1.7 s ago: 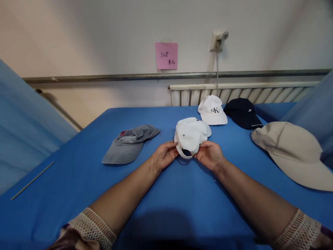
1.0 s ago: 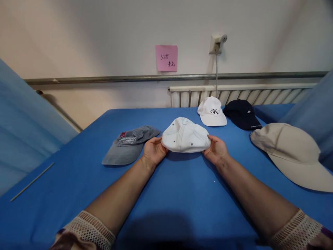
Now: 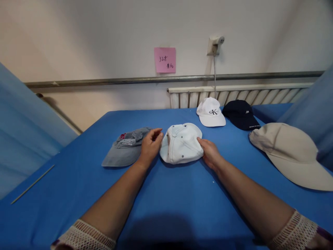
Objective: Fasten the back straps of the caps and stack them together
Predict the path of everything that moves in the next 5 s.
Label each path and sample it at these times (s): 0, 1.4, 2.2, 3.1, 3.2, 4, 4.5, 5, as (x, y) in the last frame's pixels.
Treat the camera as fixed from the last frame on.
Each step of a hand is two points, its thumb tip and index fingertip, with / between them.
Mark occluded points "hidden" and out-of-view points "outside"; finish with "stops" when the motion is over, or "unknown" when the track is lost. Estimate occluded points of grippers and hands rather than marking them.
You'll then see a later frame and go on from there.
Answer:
pale blue-white cap with pony logo: (182, 144) (175, 153) (174, 157) (200, 176) (199, 176) (188, 166) (189, 154) (191, 132)
left hand: (165, 136)/(163, 131) (160, 135)/(160, 132) (159, 136)/(161, 132) (181, 161)/(186, 165) (181, 161)/(187, 160) (166, 147)/(179, 144) (162, 139)/(176, 140) (164, 140)/(167, 138)
right hand: (197, 138)/(196, 142) (201, 138)/(198, 137) (205, 149)/(205, 149) (216, 142)/(219, 146) (215, 142)/(219, 146) (211, 140)/(216, 146) (212, 139)/(217, 145) (219, 141)/(220, 147)

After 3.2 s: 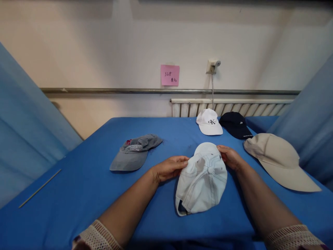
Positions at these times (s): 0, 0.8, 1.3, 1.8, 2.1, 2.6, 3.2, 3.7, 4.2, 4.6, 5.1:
pale blue-white cap with pony logo: (202, 179) (191, 170) (192, 159) (194, 139) (197, 145) (223, 142) (237, 147) (240, 151) (240, 154) stops
gray cap with white lettering: (134, 151) (134, 151) (134, 151) (134, 151) (134, 151) (134, 151) (134, 151) (134, 151) (133, 151) (133, 149) (180, 146)
left hand: (188, 163)/(192, 163) (174, 152)/(184, 149) (169, 144)/(181, 146) (170, 146)/(173, 144) (179, 149)/(181, 146) (188, 156)/(192, 154) (192, 159)/(194, 156) (193, 160)/(194, 158) (162, 146)/(160, 142) (149, 145)/(148, 147) (166, 148)/(170, 145)
right hand: (216, 148)/(219, 152) (212, 147)/(216, 152) (213, 145)/(217, 151) (218, 148)/(219, 153) (221, 159)/(219, 160) (247, 165)/(244, 167) (256, 169)/(255, 170) (258, 176)/(259, 178) (259, 192)/(263, 196) (211, 170)/(213, 175) (207, 147)/(208, 144)

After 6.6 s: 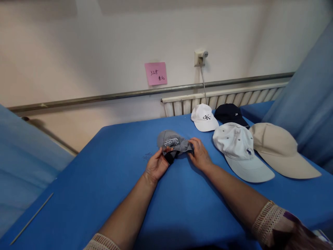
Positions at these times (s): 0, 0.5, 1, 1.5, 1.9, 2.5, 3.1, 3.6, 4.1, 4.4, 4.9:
left hand: (162, 148)/(166, 147) (165, 148)/(167, 150) (180, 156)/(179, 159) (185, 159)/(182, 157) (183, 156)/(183, 160) (182, 157)/(184, 161) (182, 156)/(185, 161) (182, 157)/(185, 163) (182, 159)/(184, 164) stops
right hand: (191, 153)/(187, 142) (191, 151)/(188, 150) (190, 150)/(188, 147) (190, 151)/(192, 151) (187, 155)/(191, 154) (186, 156)/(187, 158) (186, 160)/(187, 158) (188, 156)/(189, 153) (188, 158)/(188, 154) (188, 158)/(188, 154) (186, 162)/(187, 156)

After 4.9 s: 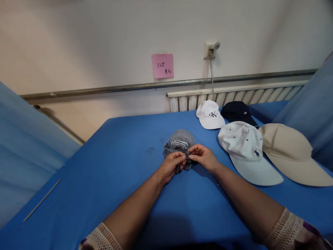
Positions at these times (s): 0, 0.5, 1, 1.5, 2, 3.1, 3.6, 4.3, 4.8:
left hand: (187, 156)/(186, 160) (186, 154)/(184, 153) (189, 157)/(187, 158) (186, 155)/(184, 154) (181, 150)/(180, 150) (187, 156)/(185, 153) (187, 157)/(187, 151) (183, 152)/(182, 155) (184, 155)/(183, 157)
right hand: (189, 158)/(190, 152) (188, 159)/(188, 152) (188, 161)/(188, 152) (187, 162)/(186, 159) (186, 161)/(186, 156) (188, 156)/(191, 151) (189, 157)/(190, 152) (187, 160)/(185, 153) (188, 161)/(186, 153)

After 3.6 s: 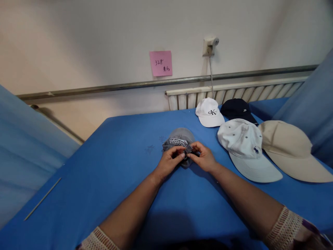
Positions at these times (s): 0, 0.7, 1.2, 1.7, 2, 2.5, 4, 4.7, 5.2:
left hand: (186, 155)/(186, 149) (182, 151)/(181, 154) (183, 153)/(182, 156) (183, 157)/(182, 159) (184, 157)/(181, 159) (184, 157)/(181, 160) (184, 155)/(181, 156) (185, 155)/(181, 158) (188, 159)/(185, 153)
right hand: (188, 155)/(189, 151) (186, 158)/(184, 152) (187, 159)/(185, 152) (185, 161)/(184, 154) (185, 160)/(184, 154) (185, 161)/(183, 155) (186, 159)/(186, 152) (185, 161)/(185, 154) (186, 159)/(187, 152)

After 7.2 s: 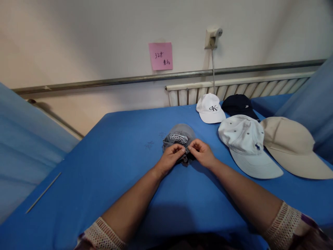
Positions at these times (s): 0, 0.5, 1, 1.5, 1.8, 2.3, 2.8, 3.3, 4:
gray cap with white lettering: (181, 140) (180, 140) (180, 140) (181, 140) (180, 140) (180, 141) (180, 141) (183, 151) (182, 151)
left hand: (187, 149)/(185, 153) (188, 151)/(184, 155) (187, 153)/(185, 152) (188, 154)/(184, 153) (188, 154)/(184, 152) (185, 151)/(181, 151) (186, 153)/(182, 152) (178, 149)/(176, 149) (175, 155)/(173, 158)
right hand: (188, 147)/(191, 149) (188, 147)/(191, 149) (189, 150)/(188, 147) (187, 154)/(186, 150) (186, 155)/(186, 152) (191, 149)/(192, 146) (189, 154)/(190, 151) (189, 154)/(190, 156) (189, 150)/(190, 147)

